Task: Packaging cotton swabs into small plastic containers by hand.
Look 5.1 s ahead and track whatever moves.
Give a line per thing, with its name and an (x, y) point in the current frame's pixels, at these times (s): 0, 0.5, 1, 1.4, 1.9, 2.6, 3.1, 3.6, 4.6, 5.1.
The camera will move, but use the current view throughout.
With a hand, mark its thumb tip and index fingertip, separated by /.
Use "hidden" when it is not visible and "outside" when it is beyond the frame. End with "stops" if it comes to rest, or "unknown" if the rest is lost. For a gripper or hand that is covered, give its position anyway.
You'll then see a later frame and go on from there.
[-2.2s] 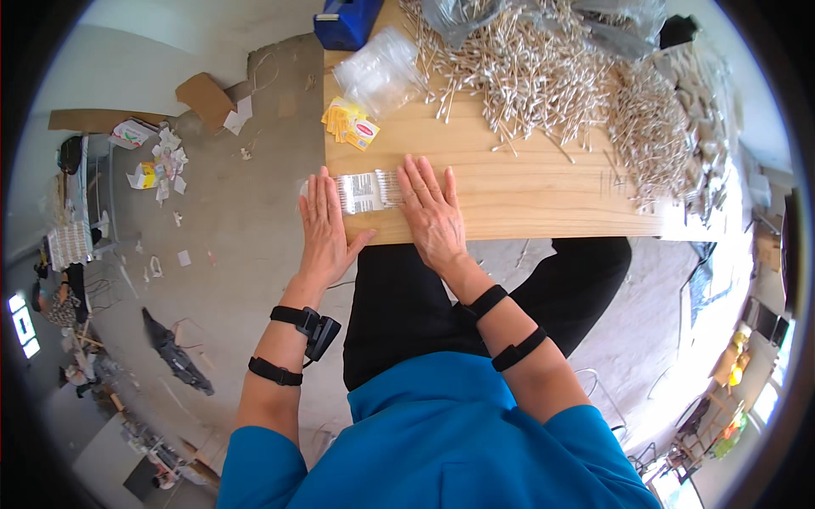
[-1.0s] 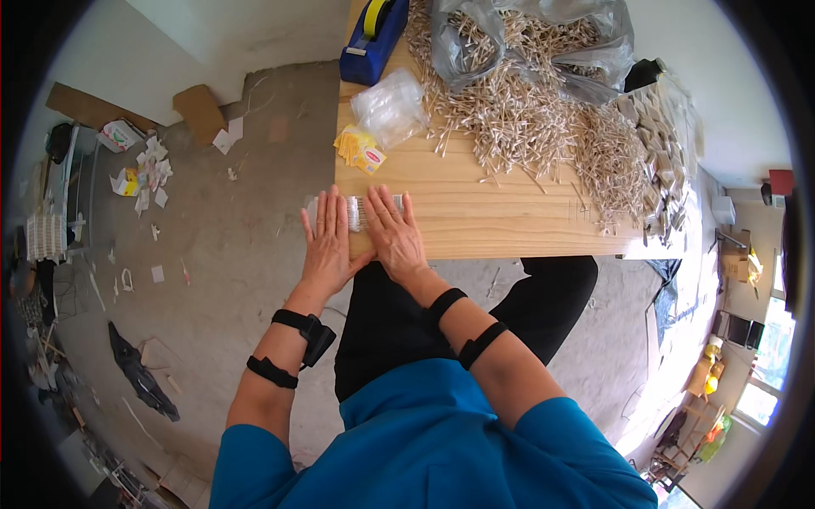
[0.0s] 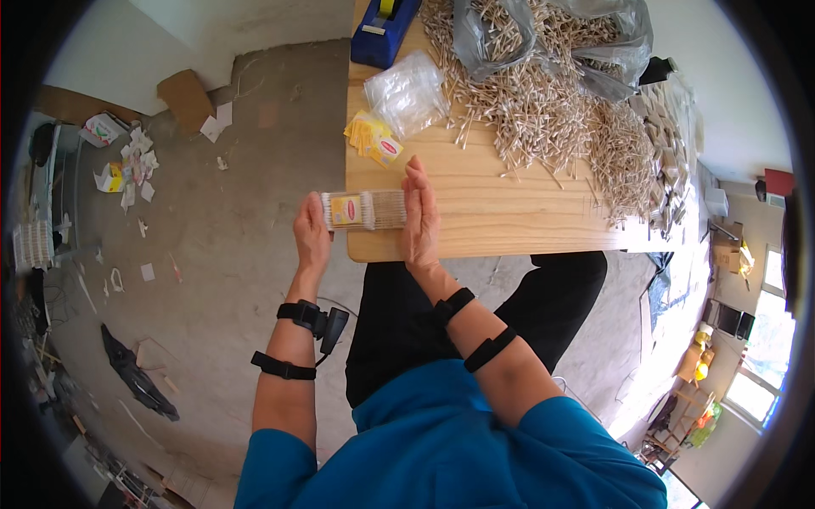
bunch of cotton swabs: (388, 209) (357, 211) hidden hidden hidden hidden hidden hidden hidden hidden
left hand: (314, 196)/(331, 206) (318, 196)/(328, 210) (323, 209)/(335, 201) (341, 205)/(347, 199) (341, 206)/(345, 200) (344, 202)/(350, 199) (341, 200)/(349, 198) (325, 198)/(333, 185) (320, 199)/(338, 187) (325, 198)/(341, 189)
right hand: (412, 191)/(407, 168) (379, 190)/(373, 168) (382, 190)/(374, 171) (376, 190)/(371, 168) (375, 191)/(369, 167) (386, 222)/(383, 200) (375, 219)/(365, 201) (382, 200)/(369, 189) (386, 224)/(379, 207) (373, 211)/(366, 204)

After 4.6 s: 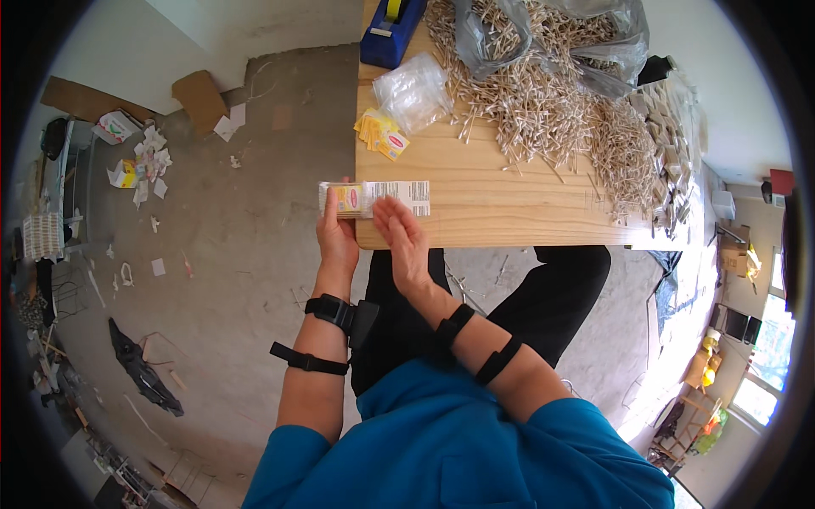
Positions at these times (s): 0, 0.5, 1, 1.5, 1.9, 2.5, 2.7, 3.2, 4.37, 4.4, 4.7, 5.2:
right hand: (394, 214)/(387, 198) (382, 201)/(375, 195) (371, 198)/(377, 202) (376, 187)/(382, 196) (385, 182)/(390, 188) (381, 217)/(378, 191) (378, 220)/(374, 191) (371, 234)/(375, 200) (387, 188)/(380, 180) (387, 187)/(379, 180) (395, 190)/(386, 188) (390, 198)/(374, 200)

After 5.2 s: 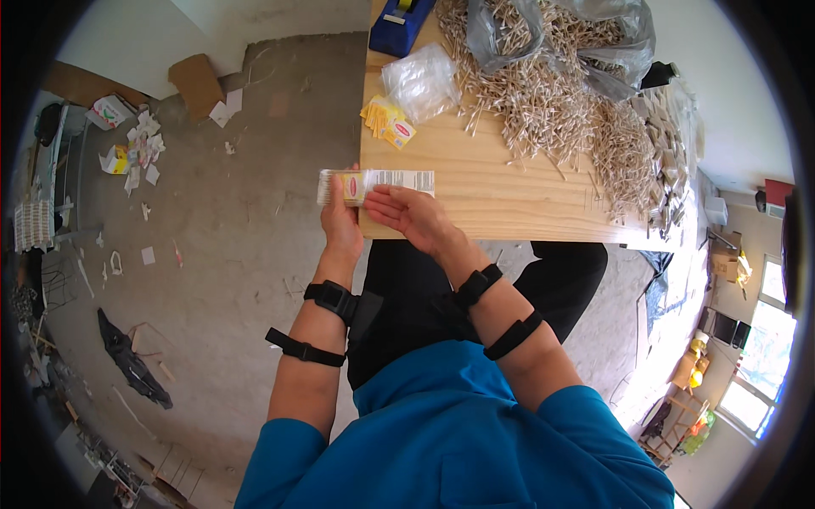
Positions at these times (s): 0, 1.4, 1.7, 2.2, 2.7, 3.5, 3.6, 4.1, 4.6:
clear plastic swab bag with yellow label: (346, 187) (344, 191) (346, 190) (345, 189) (339, 188) (483, 238) (556, 285) (636, 360) (617, 345)
left hand: (332, 177)/(352, 168) (300, 187)/(321, 167) (301, 187)/(321, 167) (331, 178)/(342, 170) (323, 173)/(331, 164) (539, 248)/(538, 203) (613, 301)/(623, 262) (672, 364)/(691, 349) (657, 366)/(683, 350)
right hand: (391, 189)/(374, 191) (362, 226)/(372, 182) (363, 222)/(375, 180) (381, 220)/(394, 182) (378, 225)/(388, 183) (496, 252)/(484, 228) (547, 273)/(540, 253) (616, 303)/(616, 282) (589, 319)/(588, 303)

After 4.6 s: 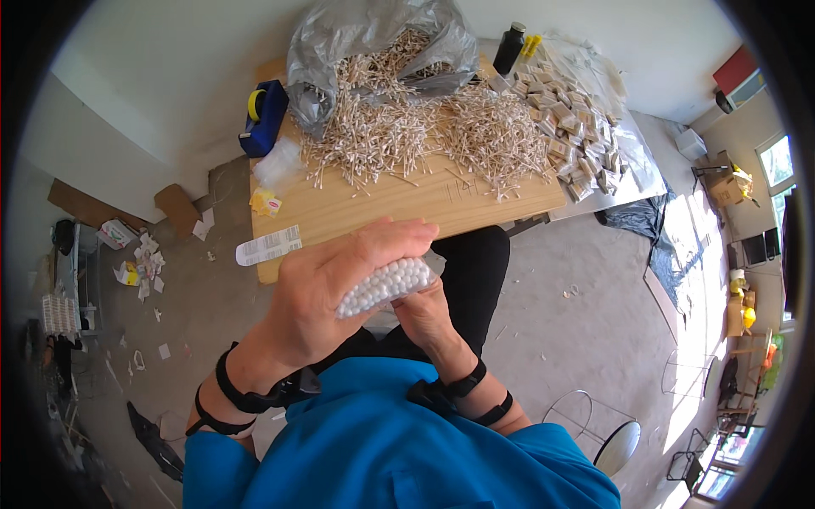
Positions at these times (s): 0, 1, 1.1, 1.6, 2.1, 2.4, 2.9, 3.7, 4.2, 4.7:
clear plastic swab bag with yellow label: (386, 285) (340, 307) (348, 323) (382, 394) (378, 398) (372, 399) (357, 372) (354, 253) (361, 219) (358, 229)
left hand: (409, 281)/(419, 242) (369, 324)/(373, 293) (374, 339)/(379, 308) (400, 405)/(421, 375) (395, 410)/(415, 384) (386, 411)/(409, 386) (376, 382)/(382, 352) (339, 256)/(346, 242) (349, 223)/(351, 213) (349, 225)/(350, 220)
right hand: (395, 281)/(385, 266) (376, 343)/(356, 308) (372, 346)/(354, 308) (378, 350)/(368, 344) (376, 354)/(367, 354) (370, 348)/(361, 345) (365, 340)/(355, 338) (385, 262)/(386, 250) (372, 223)/(371, 209) (365, 221)/(369, 220)

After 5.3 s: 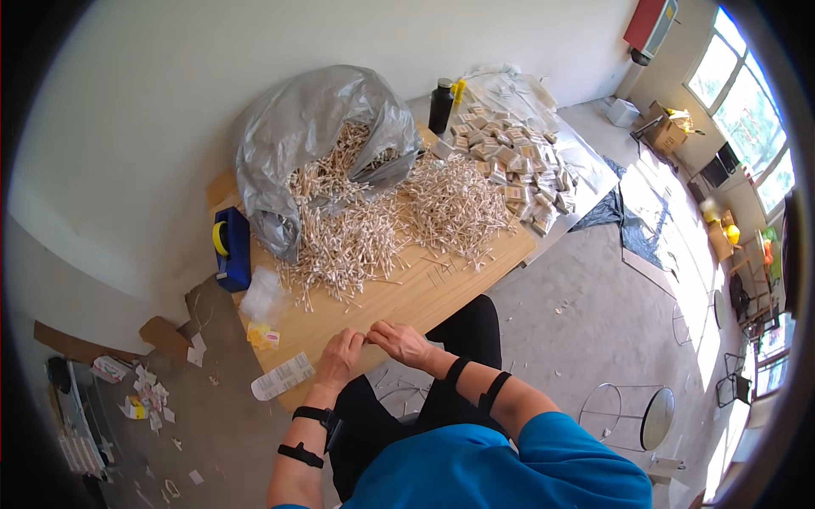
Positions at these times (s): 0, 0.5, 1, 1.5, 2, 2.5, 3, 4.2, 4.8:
clear plastic swab bag with yellow label: (365, 341) (359, 331) (363, 338) (358, 336) (355, 334) (342, 332) (366, 372) (366, 370) (346, 363)
left hand: (359, 345)/(360, 340) (352, 330)/(353, 325) (362, 339)/(361, 335) (353, 337)/(351, 333) (349, 333)/(349, 327) (356, 348)/(319, 313) (380, 366)/(353, 344) (388, 365)/(363, 346) (369, 366)/(331, 349)
right hand: (377, 344)/(369, 337) (370, 331)/(364, 323) (376, 341)/(374, 335) (366, 336)/(359, 331) (365, 333)/(359, 329) (367, 324)/(351, 318) (355, 358)/(326, 347) (360, 352)/(334, 341) (369, 361)/(355, 337)

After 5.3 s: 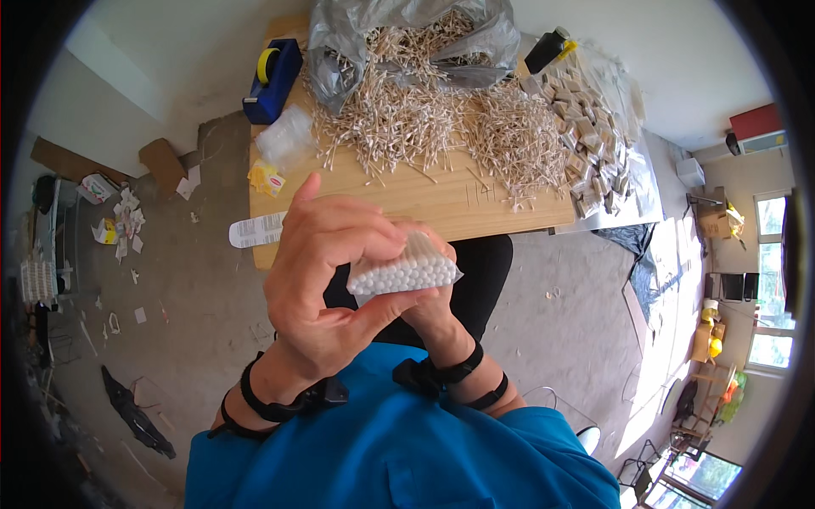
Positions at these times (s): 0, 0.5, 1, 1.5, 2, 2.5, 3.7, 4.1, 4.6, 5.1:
clear plastic swab bag with yellow label: (404, 270) (415, 248) (410, 267) (405, 253) (367, 228) (373, 277) (415, 241) (414, 242) (369, 246) (377, 261)
left hand: (423, 294)/(390, 248) (414, 281)/(376, 224) (404, 272)/(379, 229) (368, 252)/(360, 228) (380, 252)/(337, 189) (406, 297)/(390, 263) (379, 251)/(357, 219) (363, 236)/(364, 215) (358, 237)/(355, 203) (378, 272)/(376, 231)
right hand: (379, 251)/(372, 235) (390, 242)/(386, 226) (397, 253)/(393, 237) (393, 254)/(388, 239) (384, 256)/(376, 241) (387, 270)/(377, 260) (401, 251)/(386, 239) (404, 260)/(387, 247) (394, 269)/(384, 263) (405, 275)/(390, 270)

